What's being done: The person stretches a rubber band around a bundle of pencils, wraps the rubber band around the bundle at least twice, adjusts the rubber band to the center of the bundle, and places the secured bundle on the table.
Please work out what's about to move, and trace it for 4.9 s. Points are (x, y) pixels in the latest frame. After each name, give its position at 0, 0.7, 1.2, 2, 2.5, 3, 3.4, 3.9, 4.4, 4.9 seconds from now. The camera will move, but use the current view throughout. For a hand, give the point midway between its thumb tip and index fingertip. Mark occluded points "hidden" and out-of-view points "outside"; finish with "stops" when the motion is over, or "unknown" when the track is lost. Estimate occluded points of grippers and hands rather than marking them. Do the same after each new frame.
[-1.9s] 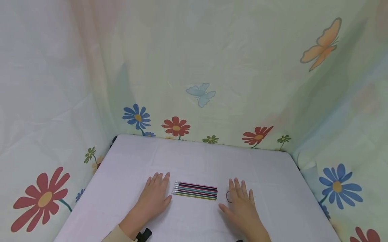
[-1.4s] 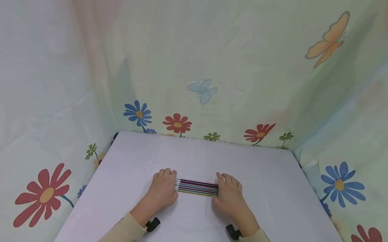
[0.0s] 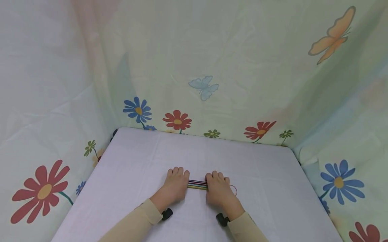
bundle of colored pencils: (196, 184) (196, 185) (196, 182) (197, 179) (197, 179) (196, 178) stops
left hand: (193, 183) (193, 182) (193, 179) (196, 177) (195, 178) (194, 176) stops
right hand: (216, 186) (216, 187) (216, 184) (216, 181) (215, 180) (215, 172) (219, 168) (223, 166) (221, 166) (212, 175)

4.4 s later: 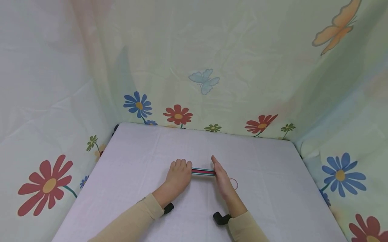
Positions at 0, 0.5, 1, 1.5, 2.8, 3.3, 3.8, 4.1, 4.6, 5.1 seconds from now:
red rubber band: (234, 184) (234, 184) (234, 184) hidden hidden (226, 172) (231, 174) (227, 176) (220, 174) (217, 175)
right hand: (222, 160) (213, 169) (215, 170) (221, 171) (239, 183) (239, 173) (242, 172) (236, 171) (230, 170) (221, 174)

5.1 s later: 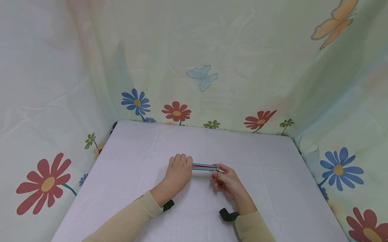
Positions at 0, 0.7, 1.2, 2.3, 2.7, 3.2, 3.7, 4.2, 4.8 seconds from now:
bundle of colored pencils: (198, 167) (192, 161) (193, 160) (196, 164) (195, 163) (193, 161) stops
red rubber band: (216, 172) (209, 169) (209, 166) (214, 165) (212, 165) (212, 164) (208, 163) (210, 160) (211, 159)
left hand: (196, 167) (191, 162) (192, 163) (194, 165) (192, 164) (191, 161) stops
right hand: (221, 170) (212, 173) (226, 166) (223, 161) (218, 164) (223, 167) (211, 171) (222, 164) (225, 163)

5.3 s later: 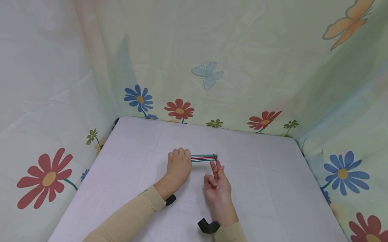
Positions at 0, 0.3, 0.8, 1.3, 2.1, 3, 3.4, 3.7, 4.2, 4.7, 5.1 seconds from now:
red rubber band: (215, 159) (215, 160) (216, 161) (218, 161) (219, 163) (216, 162) (216, 163) (216, 164) (215, 163) (212, 164) (208, 166)
right hand: (230, 163) (230, 162) (228, 159) (224, 158) (228, 154) (225, 162) (222, 165) (221, 165) (222, 164) (222, 164) (215, 165)

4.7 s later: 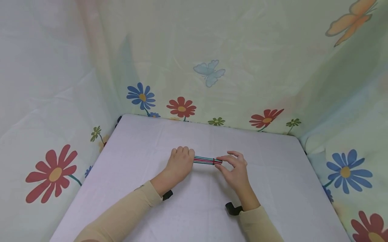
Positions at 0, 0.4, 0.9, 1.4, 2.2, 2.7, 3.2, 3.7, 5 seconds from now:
red rubber band: (214, 161) (210, 164) (212, 162) (209, 162) (206, 162) stops
right hand: (224, 162) (216, 163) (221, 164) (217, 163) (216, 164) (212, 163) (211, 165) (215, 162) (214, 164)

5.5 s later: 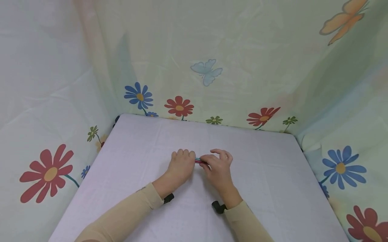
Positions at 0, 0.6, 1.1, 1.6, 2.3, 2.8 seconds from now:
right hand: (208, 162) (213, 160) (212, 162) (215, 162) (216, 165) (214, 166)

